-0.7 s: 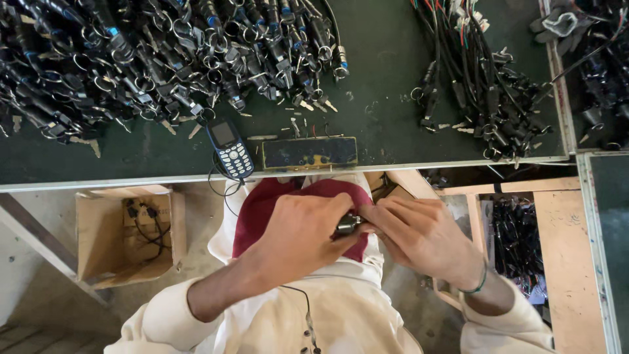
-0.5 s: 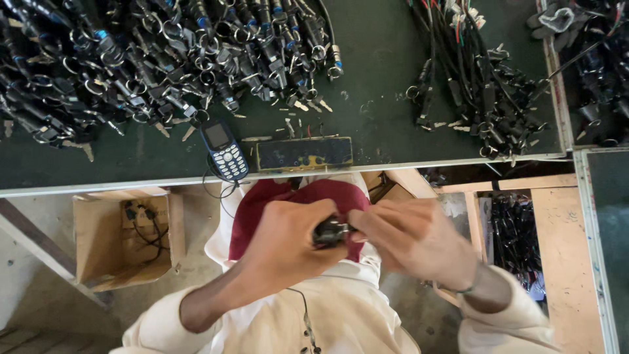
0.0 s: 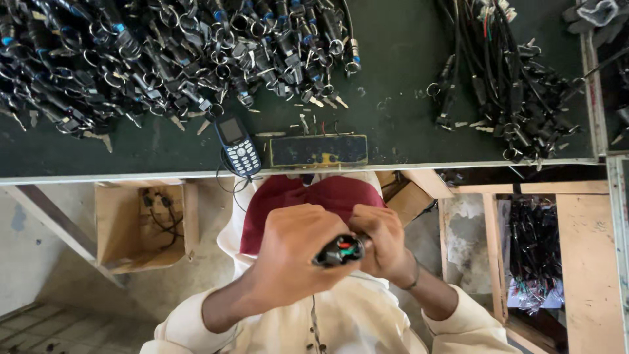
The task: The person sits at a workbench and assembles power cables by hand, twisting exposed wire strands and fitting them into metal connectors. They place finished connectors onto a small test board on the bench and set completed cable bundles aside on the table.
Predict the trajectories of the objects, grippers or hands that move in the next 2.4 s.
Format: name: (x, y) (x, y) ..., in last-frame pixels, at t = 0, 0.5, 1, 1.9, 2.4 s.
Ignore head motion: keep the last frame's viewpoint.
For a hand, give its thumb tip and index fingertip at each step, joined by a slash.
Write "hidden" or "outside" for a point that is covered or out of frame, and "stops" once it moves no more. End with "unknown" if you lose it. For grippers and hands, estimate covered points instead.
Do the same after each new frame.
black cable with metal connector and colored wires: (341, 251) (343, 262) (342, 252) (333, 239) (326, 228)
left hand: (354, 255)/(338, 243) (352, 268)/(339, 244) (341, 246)/(337, 238) (326, 237)/(317, 228) (320, 243)/(316, 220)
right hand: (358, 237)/(356, 226) (359, 246)/(356, 230) (359, 235)/(361, 212) (337, 253)/(366, 253) (343, 246)/(344, 217)

